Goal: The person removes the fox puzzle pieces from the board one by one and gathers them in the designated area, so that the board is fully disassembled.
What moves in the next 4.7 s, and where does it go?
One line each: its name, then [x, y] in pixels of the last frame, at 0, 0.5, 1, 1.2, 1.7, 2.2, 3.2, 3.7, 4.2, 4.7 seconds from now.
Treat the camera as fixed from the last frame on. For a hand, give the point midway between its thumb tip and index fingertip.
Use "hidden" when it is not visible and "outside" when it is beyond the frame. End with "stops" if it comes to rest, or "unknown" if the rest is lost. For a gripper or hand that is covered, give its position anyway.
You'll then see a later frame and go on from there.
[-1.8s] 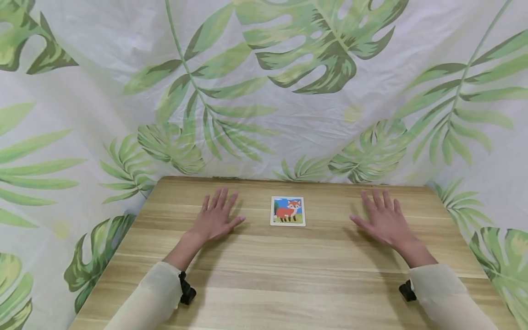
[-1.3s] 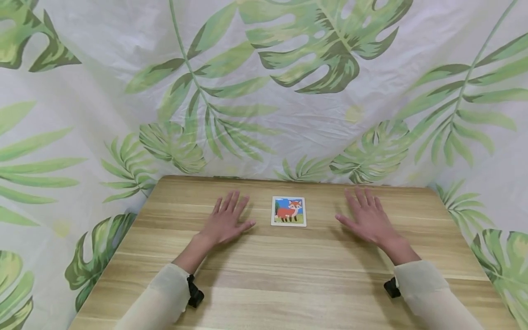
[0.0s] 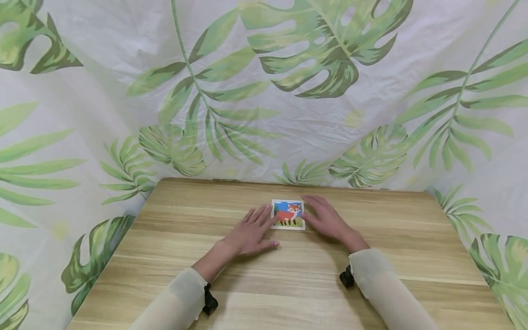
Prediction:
right hand: [291, 204] [284, 201] [277, 201] [276, 202] [272, 203] stops

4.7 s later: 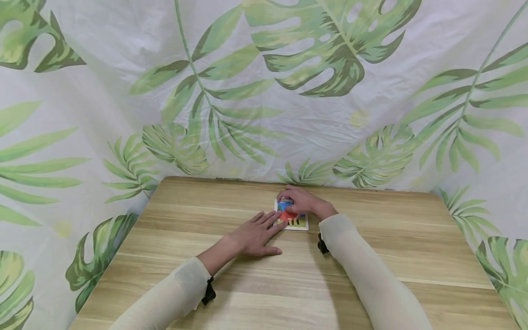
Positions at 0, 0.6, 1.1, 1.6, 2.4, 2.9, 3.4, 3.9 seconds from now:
right hand: [272, 205] [272, 204] [272, 205] [272, 204] [273, 203] [274, 201] [275, 200] [279, 197]

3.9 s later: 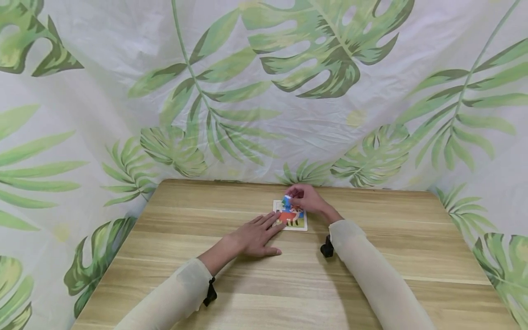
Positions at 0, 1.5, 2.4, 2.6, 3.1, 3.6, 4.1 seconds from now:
puzzle piece with blue sky and green tree: [286, 203] [326, 207] [333, 209] stops
right hand: [277, 198] [315, 203] [322, 205] [321, 206] [321, 206] [321, 206] [318, 203]

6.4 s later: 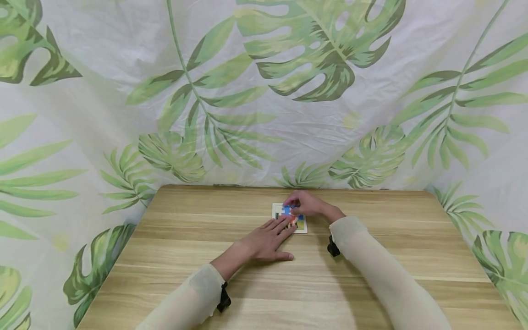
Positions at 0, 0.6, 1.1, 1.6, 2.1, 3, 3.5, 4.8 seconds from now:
puzzle piece with blue sky and fox ear: [288, 210] [287, 211] [287, 210] [288, 208] [288, 208] [297, 206] [310, 206] [343, 210]
right hand: [277, 208] [277, 209] [278, 208] [278, 206] [278, 205] [288, 203] [300, 203] [331, 206]

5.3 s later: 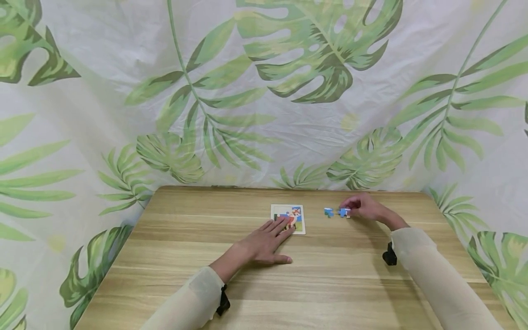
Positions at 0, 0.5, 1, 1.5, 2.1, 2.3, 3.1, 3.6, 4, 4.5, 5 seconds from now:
right hand: [333, 210] [333, 211] [333, 211] [327, 207] [310, 206] [304, 207] [287, 209] stops

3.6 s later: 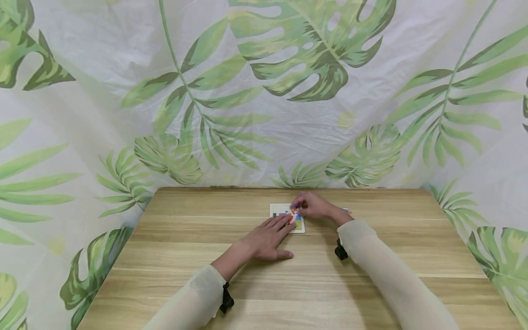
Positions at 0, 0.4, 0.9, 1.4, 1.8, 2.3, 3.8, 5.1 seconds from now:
puzzle piece with fox face: [295, 212] [296, 212] [295, 212] [294, 211] [294, 210] [295, 208] [300, 207] [331, 206]
right hand: [285, 209] [285, 210] [285, 211] [285, 211] [285, 211] [284, 206] [290, 203] [319, 203]

